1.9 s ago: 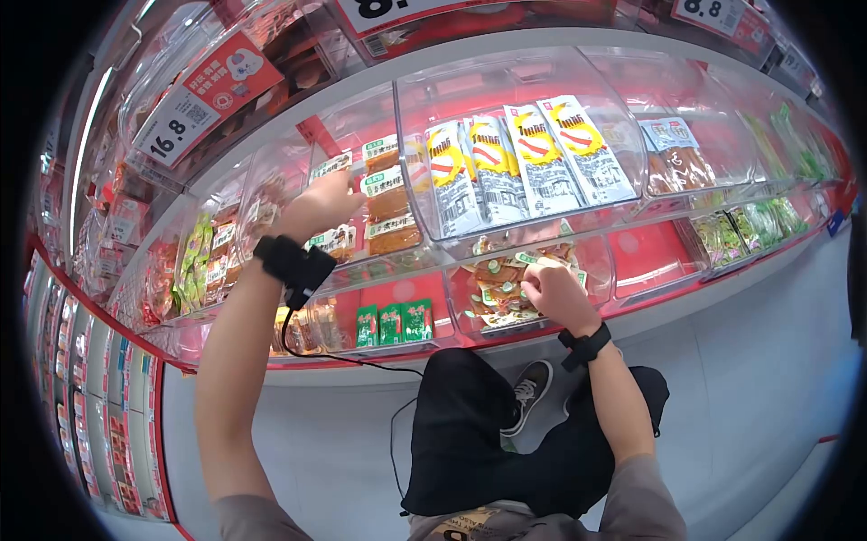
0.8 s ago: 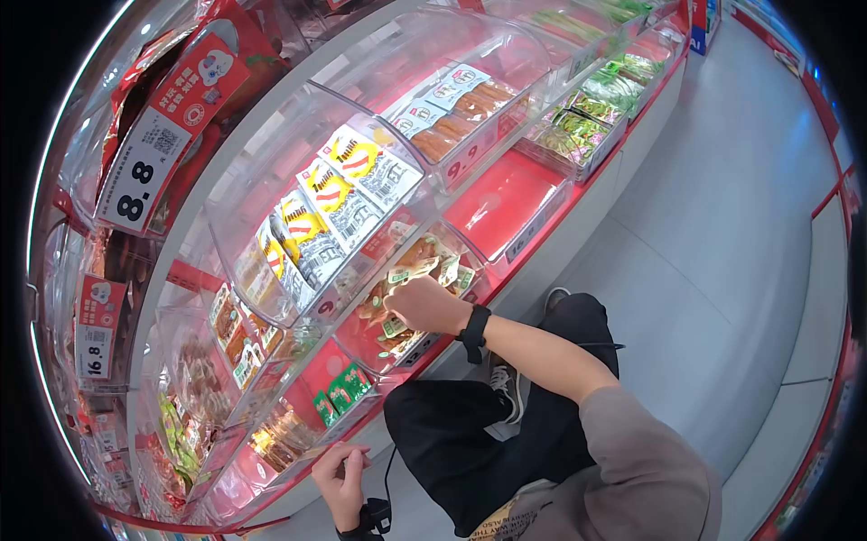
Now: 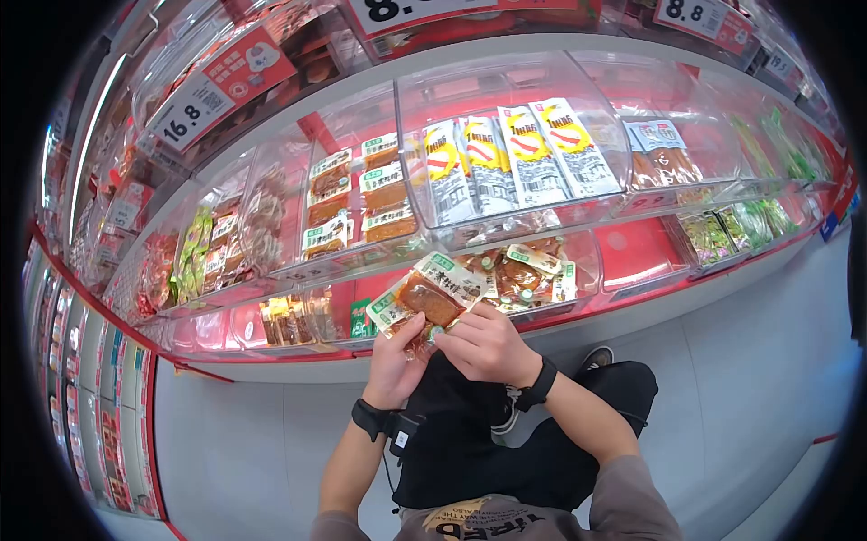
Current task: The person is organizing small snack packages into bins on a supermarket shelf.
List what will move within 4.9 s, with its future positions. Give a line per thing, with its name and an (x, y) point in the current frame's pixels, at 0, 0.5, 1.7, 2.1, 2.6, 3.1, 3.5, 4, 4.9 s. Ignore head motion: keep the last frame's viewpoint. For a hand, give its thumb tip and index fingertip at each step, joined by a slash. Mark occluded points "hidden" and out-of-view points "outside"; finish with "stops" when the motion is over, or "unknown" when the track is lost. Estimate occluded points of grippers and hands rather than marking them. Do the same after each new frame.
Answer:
brown snack packet with white-green label: (390, 310) (370, 332) (319, 193) (333, 197) (325, 202) stops
brown snack packet with white-green label: (436, 291) (415, 304) (483, 278) (480, 278) (482, 278) (480, 279) (461, 311) (419, 344) (395, 335)
left hand: (414, 316)/(423, 300) (403, 337)/(401, 312) (314, 202)/(313, 185) (324, 219)/(328, 190) (343, 236)/(345, 220) (327, 305)/(338, 291) (391, 343)/(384, 305) (370, 350)/(369, 338) (379, 358)/(381, 331)
right hand: (448, 345)/(444, 339) (445, 312)/(447, 306) (502, 267)/(513, 275) (498, 265)/(509, 275) (499, 268)/(511, 276) (498, 270)/(510, 279) (491, 304)/(495, 302) (462, 341)/(466, 338) (425, 330)/(438, 337)

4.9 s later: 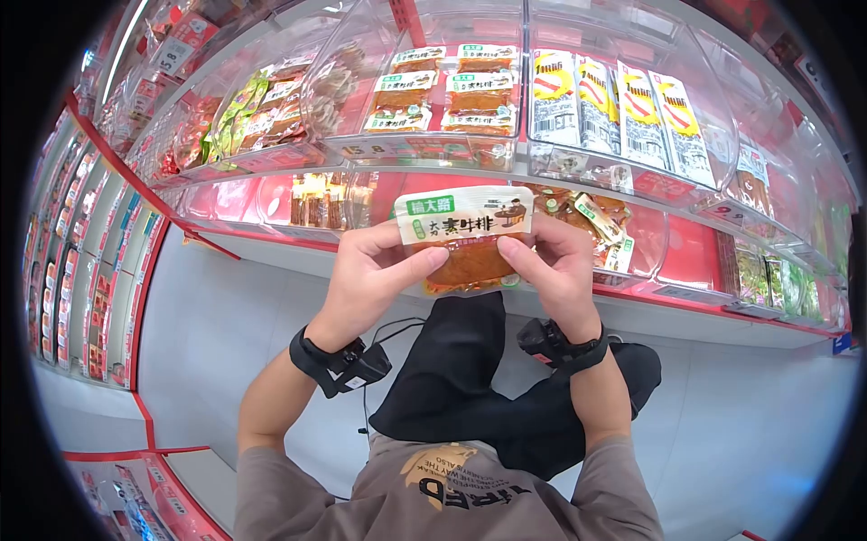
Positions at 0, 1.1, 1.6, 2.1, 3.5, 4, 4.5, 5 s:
brown snack packet with white-green label: (465, 238) (465, 251) (486, 215) (486, 216) (466, 249) (402, 76) (480, 44) (496, 51)
left hand: (440, 258)/(449, 229) (455, 267)/(465, 241) (442, 251)/(447, 248) (438, 252)/(439, 258) (436, 276)/(444, 257) (371, 99)/(387, 100) (458, 41)/(473, 46) (486, 57)/(468, 58)
right hand: (501, 243)/(511, 257) (482, 258)/(472, 240) (514, 219)/(506, 223) (514, 222)/(506, 218) (497, 251)/(490, 243) (533, 221)/(531, 226) (558, 224)/(560, 218) (550, 220)/(558, 203)

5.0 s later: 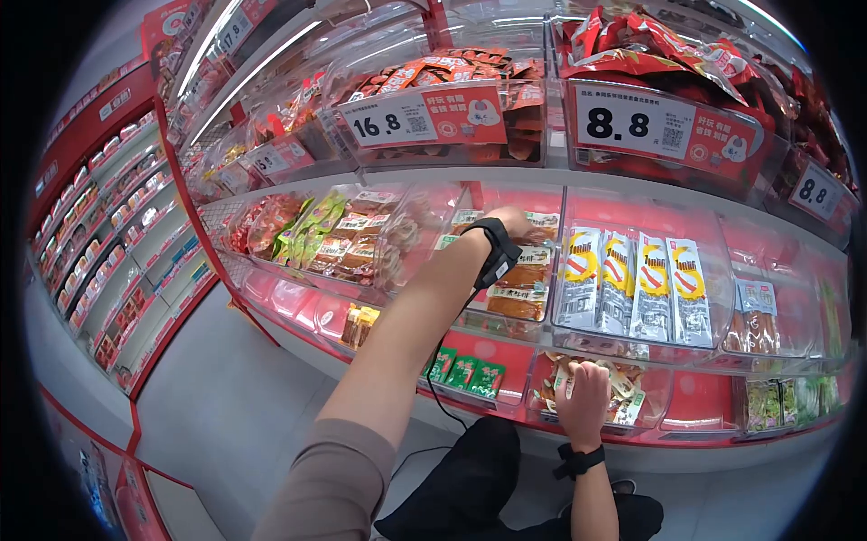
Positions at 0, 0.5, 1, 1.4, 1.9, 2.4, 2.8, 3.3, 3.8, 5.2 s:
brown snack packet with white-green label: hidden hidden hidden (536, 398) (502, 415) (507, 438) (500, 426) (500, 424) (499, 425) (509, 407)
left hand: (531, 231)/(516, 229) (524, 409)/(526, 406) (478, 448)/(481, 449) (490, 400)/(510, 403) (480, 412)/(485, 378) (495, 429)/(500, 422) (491, 424)/(499, 410) (496, 430)/(499, 419) (492, 428)/(497, 417) (477, 421)/(482, 408)
right hand: (566, 381)/(575, 368) (542, 404)/(553, 382) (557, 399)/(553, 386) (545, 401)/(538, 390) (533, 402)/(554, 374) (512, 434)/(517, 419) (517, 427)/(515, 414) (510, 433)/(510, 419) (507, 428)/(514, 421) (514, 418)/(514, 407)

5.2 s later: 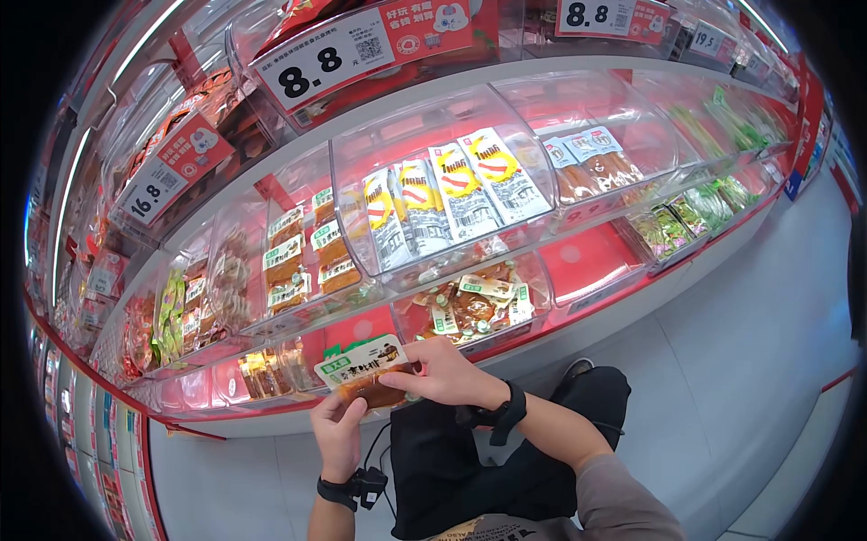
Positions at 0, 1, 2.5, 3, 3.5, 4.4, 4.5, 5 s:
brown snack packet with white-green label: (367, 373) (377, 356) (286, 221) stops
left hand: (362, 400)/(360, 386) (372, 408)/(341, 373) (297, 240)/(295, 239) (310, 241)/(305, 224) (341, 304)/(346, 291) (377, 393)/(384, 391) (379, 394)/(387, 392) (372, 398)/(384, 397)
right hand: (387, 379)/(385, 369) (399, 341)/(410, 365) (451, 310)/(457, 312) (447, 315)/(455, 310) (436, 350)/(452, 324) (442, 330)/(455, 321) (446, 329)/(454, 323) (434, 327)/(436, 320)

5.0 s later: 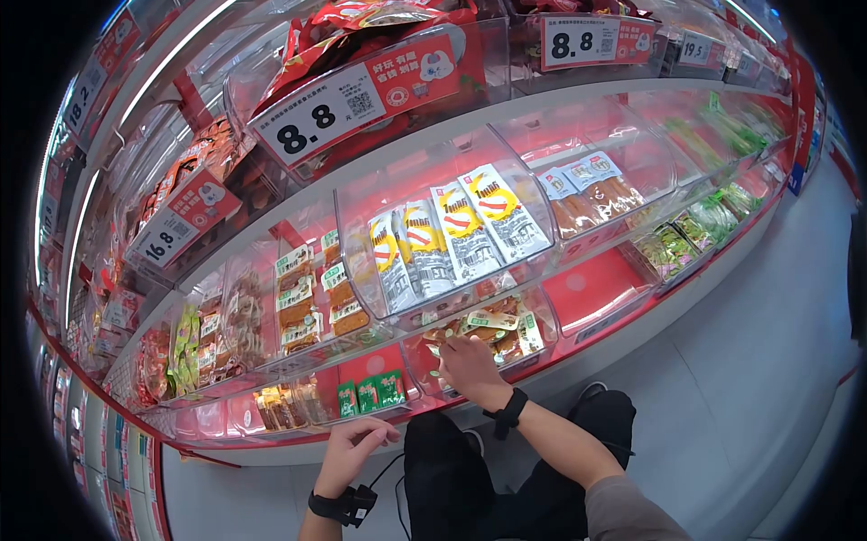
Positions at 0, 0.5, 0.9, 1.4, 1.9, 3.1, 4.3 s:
brown snack packet with white-green label: (442, 338) (388, 380) (373, 443) (354, 414) (342, 413) (382, 442) (378, 433)
brown snack packet with white-green label: (444, 342) (367, 402) (379, 423) (405, 376) (408, 382) (442, 456) (444, 465)
left hand: (383, 432)/(394, 432) (365, 407)/(362, 382) (378, 432)/(367, 405) (353, 422)/(340, 393) (343, 417)/(325, 393) (381, 442)/(361, 406) (381, 437)/(380, 416)
right hand: (443, 362)/(445, 356) (400, 445)/(392, 440) (398, 415)/(393, 389) (420, 368)/(423, 355) (428, 368)/(432, 359) (396, 431)/(407, 429) (390, 430)/(394, 428)

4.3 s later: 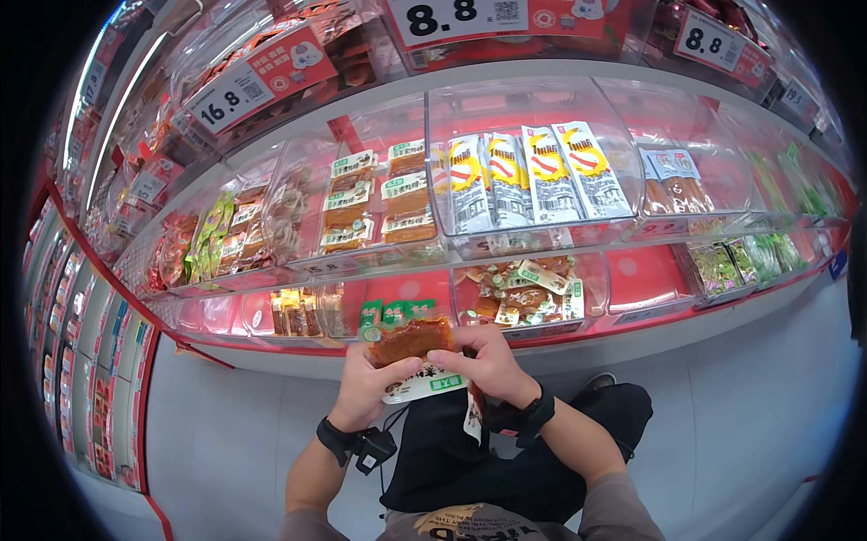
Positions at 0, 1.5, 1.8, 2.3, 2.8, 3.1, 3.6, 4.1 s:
brown snack packet with white-green label: (415, 358) (416, 359) (381, 363) (390, 315) (319, 197) (389, 186) (400, 188) (400, 188)
brown snack packet with white-green label: (475, 410) (429, 420) (448, 408) (455, 380) (458, 376) (466, 377) (463, 379) (457, 343)
left hand: (417, 363)/(420, 340) (326, 357)/(332, 338) (331, 350)/(335, 349) (341, 367)/(362, 343) (308, 232)/(317, 238) (370, 204)/(366, 205) (376, 218)/(365, 228) (455, 366)/(453, 343)
right hand: (431, 357)/(432, 357) (387, 365)/(394, 363) (391, 369)/(414, 371) (430, 306)/(426, 312) (439, 293)/(431, 300) (447, 301)/(440, 307) (450, 298)/(443, 305) (490, 276)/(478, 282)

